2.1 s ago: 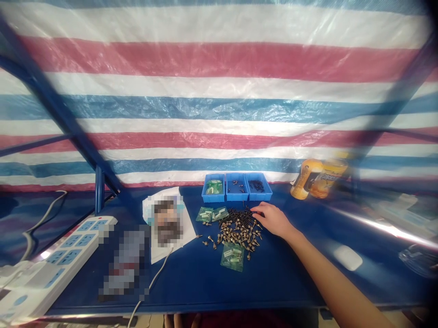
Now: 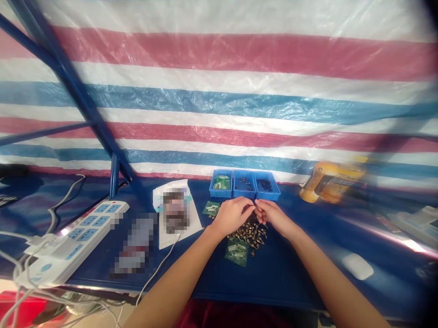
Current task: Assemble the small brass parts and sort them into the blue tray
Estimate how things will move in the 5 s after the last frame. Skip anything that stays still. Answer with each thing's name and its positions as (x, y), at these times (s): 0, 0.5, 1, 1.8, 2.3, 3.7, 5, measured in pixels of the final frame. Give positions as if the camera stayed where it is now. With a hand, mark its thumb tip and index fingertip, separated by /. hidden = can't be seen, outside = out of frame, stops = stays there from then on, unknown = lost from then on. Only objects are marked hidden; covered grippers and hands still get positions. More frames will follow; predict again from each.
small brass and black part: (255, 204) (258, 199) (268, 192) hidden hidden hidden hidden
small brass and black part: hidden hidden hidden hidden (245, 213) (251, 204) (252, 202)
left hand: (253, 207)/(254, 208) (243, 197)/(247, 196) (247, 202)/(248, 201) (240, 211)/(245, 213) (240, 210)/(244, 215) (246, 207)/(250, 207) (250, 204)/(251, 203)
right hand: (255, 200)/(259, 212) (261, 200)/(261, 204) (270, 192)/(270, 195) (255, 216)/(251, 213) (250, 219)/(245, 221) (254, 207)/(255, 205) (254, 203)/(252, 204)

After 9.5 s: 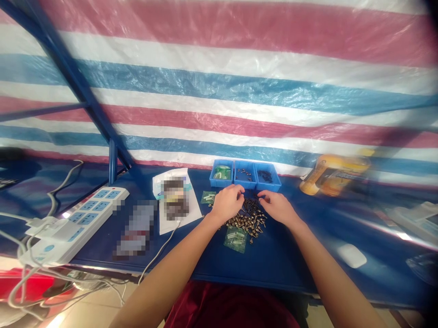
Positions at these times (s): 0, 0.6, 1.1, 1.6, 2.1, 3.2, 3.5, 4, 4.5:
left hand: (240, 196)/(245, 194) (246, 198)/(247, 195) (253, 196)/(254, 197) (253, 196)/(256, 196) (247, 187)/(249, 186) (245, 195)/(249, 194) (246, 197)/(249, 195) (249, 198)/(250, 196) (252, 196)/(255, 197)
right hand: (261, 200)/(257, 198) (261, 198)/(259, 201) (254, 196)/(253, 196) (256, 192)/(257, 203) (257, 196)/(256, 195) (261, 199)/(256, 197) (260, 200)/(257, 198) (260, 200)/(258, 200) (255, 196)/(258, 195)

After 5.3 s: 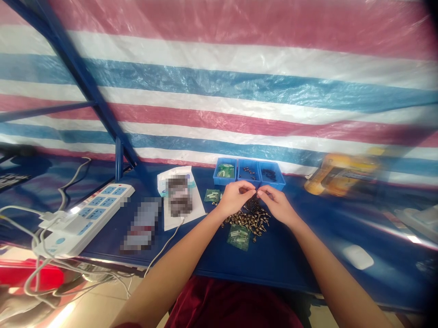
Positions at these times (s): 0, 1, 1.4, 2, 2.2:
left hand: (255, 191)/(256, 192) (243, 176)/(252, 186) (242, 176)/(251, 186) (249, 184)/(251, 188) (249, 184)/(251, 189)
right hand: (259, 193)/(257, 196) (266, 187)/(267, 195) (274, 181)/(270, 187) (267, 209)/(262, 208) (265, 210)/(262, 208)

